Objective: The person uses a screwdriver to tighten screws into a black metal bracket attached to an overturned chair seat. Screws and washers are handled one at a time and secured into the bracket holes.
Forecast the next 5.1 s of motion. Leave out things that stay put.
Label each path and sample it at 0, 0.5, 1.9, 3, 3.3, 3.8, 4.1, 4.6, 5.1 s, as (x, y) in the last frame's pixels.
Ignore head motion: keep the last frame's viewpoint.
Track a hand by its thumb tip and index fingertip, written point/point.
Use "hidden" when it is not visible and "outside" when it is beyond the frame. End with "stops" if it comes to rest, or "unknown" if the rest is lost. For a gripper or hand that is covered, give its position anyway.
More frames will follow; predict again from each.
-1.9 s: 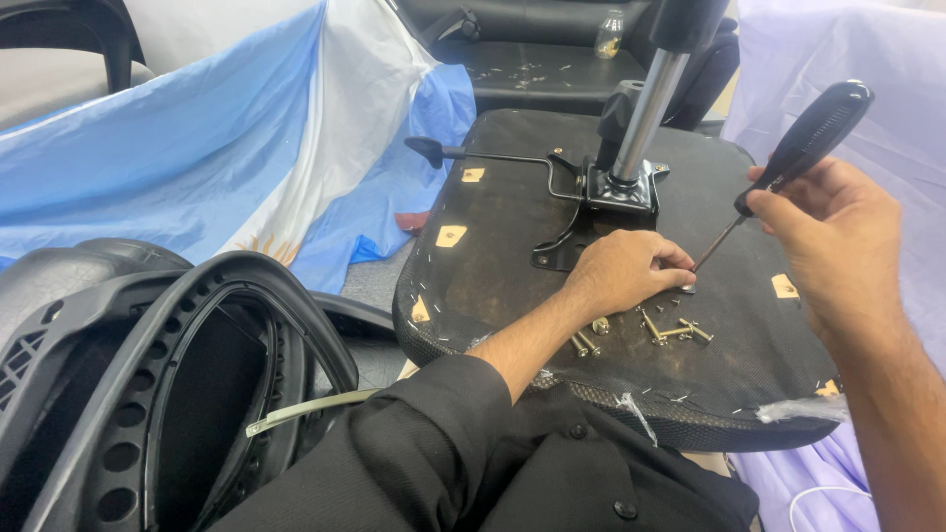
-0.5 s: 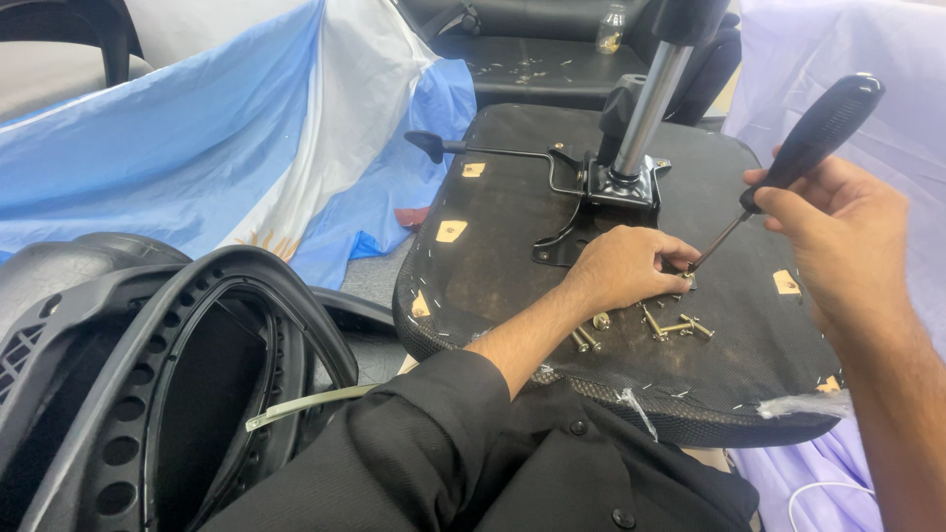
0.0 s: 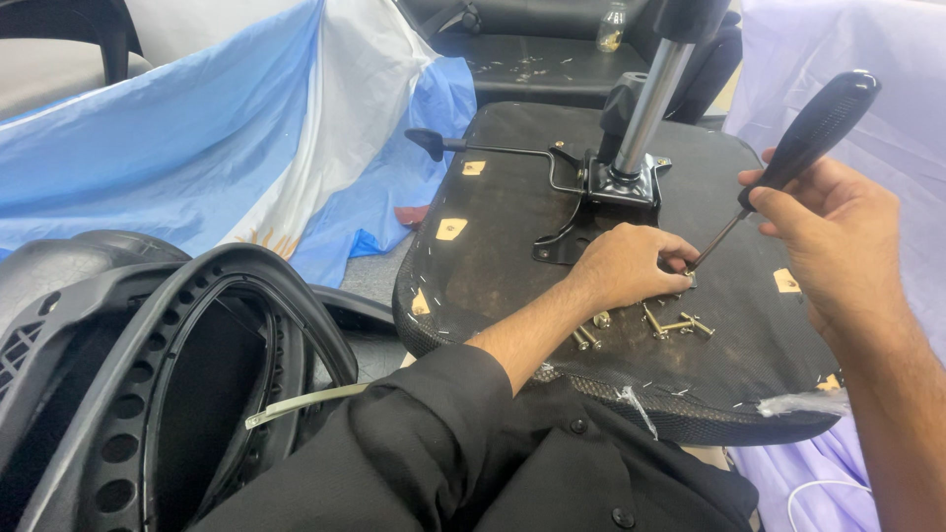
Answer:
left hand: (687, 286)/(692, 261) (687, 289)/(689, 272) (689, 289)/(672, 262) (696, 284)/(669, 263) (694, 284)/(666, 262) (691, 282)/(686, 263) stops
right hand: (758, 193)/(762, 159) (756, 193)/(762, 160) (756, 198)/(755, 172) (755, 196)/(755, 175) (754, 195)/(756, 177) (749, 192)/(760, 177) (764, 190)/(768, 157) (760, 187)/(760, 161) (758, 184)/(757, 169)

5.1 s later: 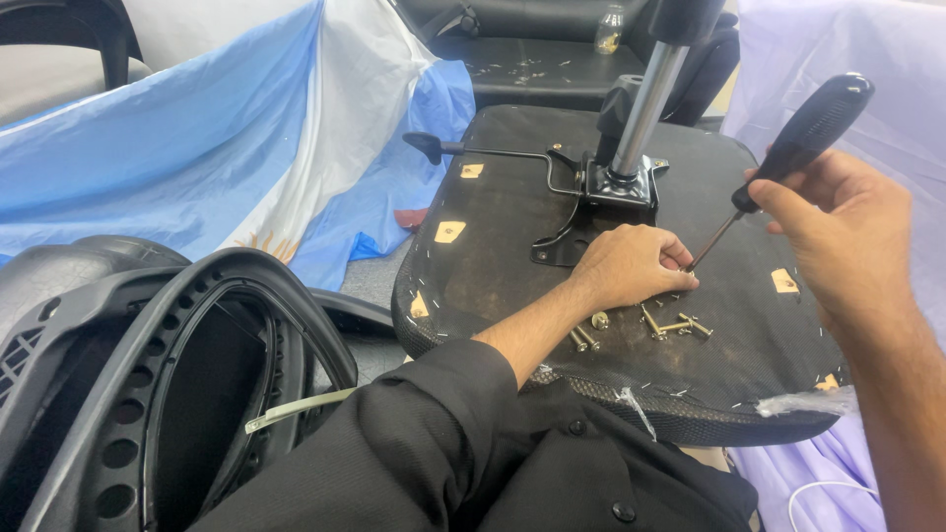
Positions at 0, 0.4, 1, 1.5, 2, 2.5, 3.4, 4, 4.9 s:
left hand: (694, 287)/(681, 267) (693, 288)/(684, 265) (694, 289)/(688, 265) (704, 258)/(702, 255) (703, 259)/(707, 252) (705, 265)/(696, 256) stops
right hand: (755, 184)/(755, 168) (745, 190)/(752, 170) (744, 187)/(755, 168) (755, 185)/(760, 156) (755, 190)/(757, 162) (738, 195)/(749, 177) stops

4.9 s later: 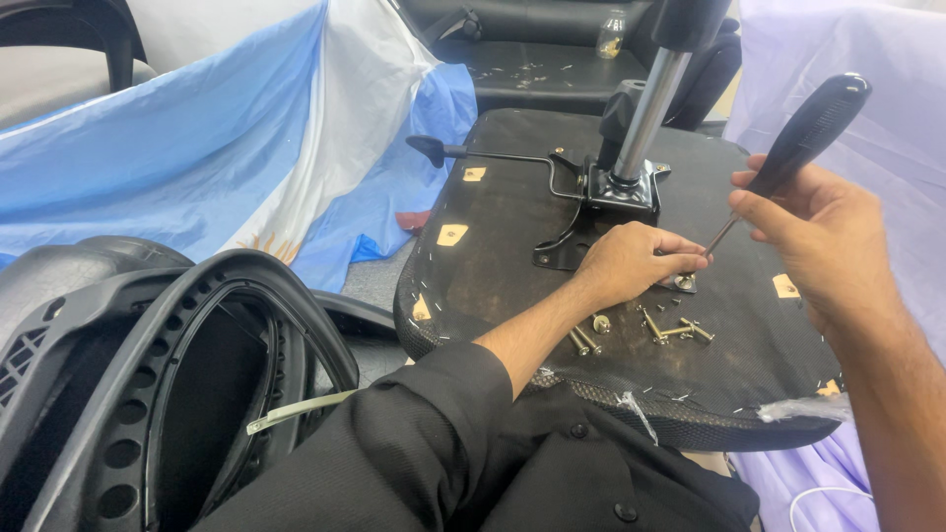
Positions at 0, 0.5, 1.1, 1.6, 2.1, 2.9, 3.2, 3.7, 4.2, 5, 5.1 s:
black-handled screwdriver: (780, 163) (778, 160) (772, 161) (782, 167) (790, 169) (793, 169) (798, 169) (790, 225) (740, 284) stops
left hand: (707, 267)/(701, 260) (707, 269)/(699, 258) (705, 267)/(699, 261) (695, 284)/(701, 262) (690, 286)/(691, 269) (692, 289)/(699, 270) (693, 289)/(694, 270) (691, 286)/(696, 269) (691, 281)/(697, 253) (685, 290)/(681, 273) (686, 293)/(680, 274)
right hand: (740, 198)/(747, 168) (745, 199)/(750, 179) (742, 193)/(749, 177) (760, 192)/(759, 161) (750, 187)/(765, 162) (772, 192)/(782, 164) (780, 195)/(786, 160) (768, 207)/(765, 198) (694, 267)/(722, 284) (704, 269)/(724, 291) (706, 269)/(723, 288)

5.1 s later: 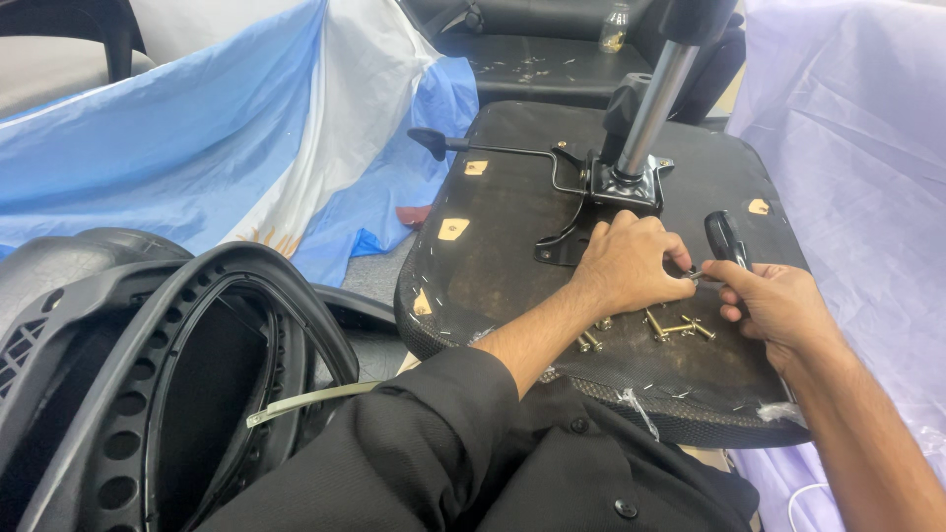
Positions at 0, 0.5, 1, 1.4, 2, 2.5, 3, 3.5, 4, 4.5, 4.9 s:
short brass bolt with washer: (692, 275) (693, 279) (693, 278) (690, 276) (693, 280) (698, 280) (693, 274) (696, 274) (697, 271) (694, 263) (663, 251)
left hand: (688, 291)/(681, 272) (692, 295)/(682, 279) (690, 294)/(683, 276) (690, 294)/(683, 277) (698, 295)/(683, 279) (699, 287)/(681, 283) (691, 266)/(683, 269) (694, 269)/(685, 271) (701, 279)/(694, 269) (695, 271)/(688, 262) (659, 260)/(660, 250)
right hand: (708, 267)/(724, 286) (705, 270)/(717, 290) (707, 269)/(718, 290) (705, 267)/(718, 292) (705, 274)/(704, 285) (717, 274)/(706, 277) (705, 279)/(697, 276) (706, 280)/(700, 274) (705, 277)/(699, 281) stops

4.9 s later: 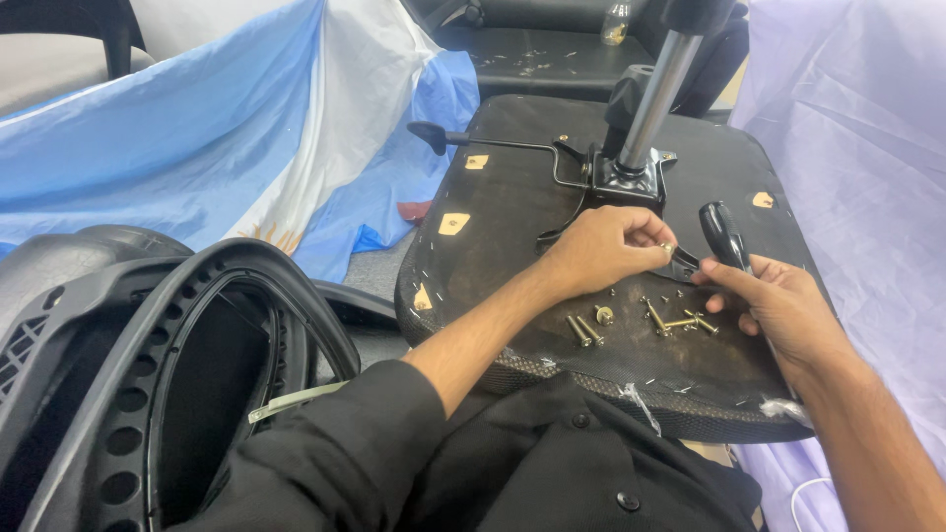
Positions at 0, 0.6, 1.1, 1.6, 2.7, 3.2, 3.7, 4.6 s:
short brass bolt with washer: (668, 248) (639, 299) (636, 299) hidden (582, 302) stops
left hand: (664, 258)/(665, 248) (637, 312)/(637, 299) (637, 313)/(639, 296) (633, 282)/(635, 274) (576, 266)/(576, 264) (559, 234)/(552, 237) (557, 233)/(549, 242) (552, 243)/(546, 246)
right hand: (707, 268)/(701, 283) (706, 273)/(700, 287) (704, 274)/(698, 288) (706, 276)/(700, 290) (706, 275)/(701, 289) (707, 276)/(702, 285) (707, 277)/(703, 282) (711, 291)/(704, 283)

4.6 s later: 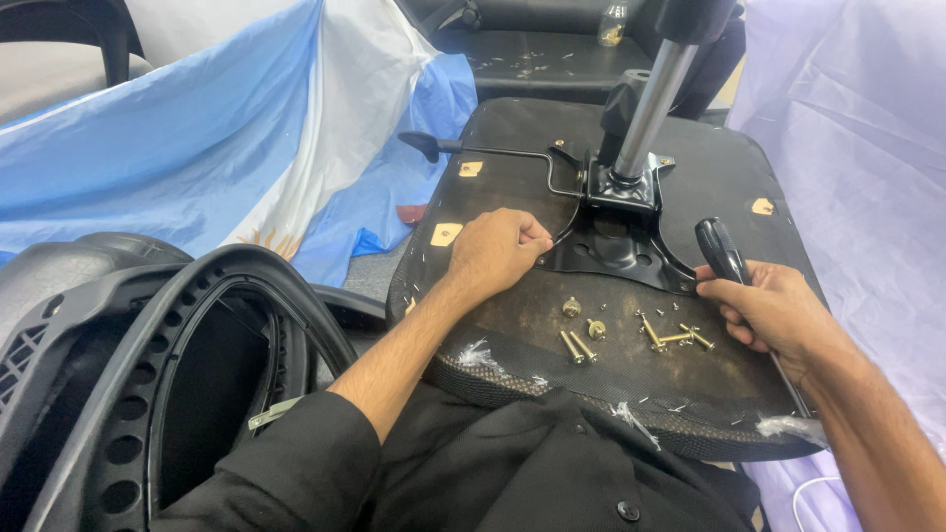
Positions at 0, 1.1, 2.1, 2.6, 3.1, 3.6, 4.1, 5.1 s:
black-handled screwdriver: (741, 288) (748, 272) (708, 85) (707, 87) (705, 91) (696, 89) (684, 92) (691, 89)
left hand: (547, 244)/(542, 247) (543, 243)/(538, 243) (572, 240)/(532, 253) stops
right hand: (707, 290)/(700, 282) (737, 251)/(715, 246) (700, 95)/(725, 73) (698, 92)/(724, 72) (695, 99)/(728, 80) (683, 99)/(708, 94) (678, 103)/(700, 92) (681, 102)/(685, 86)

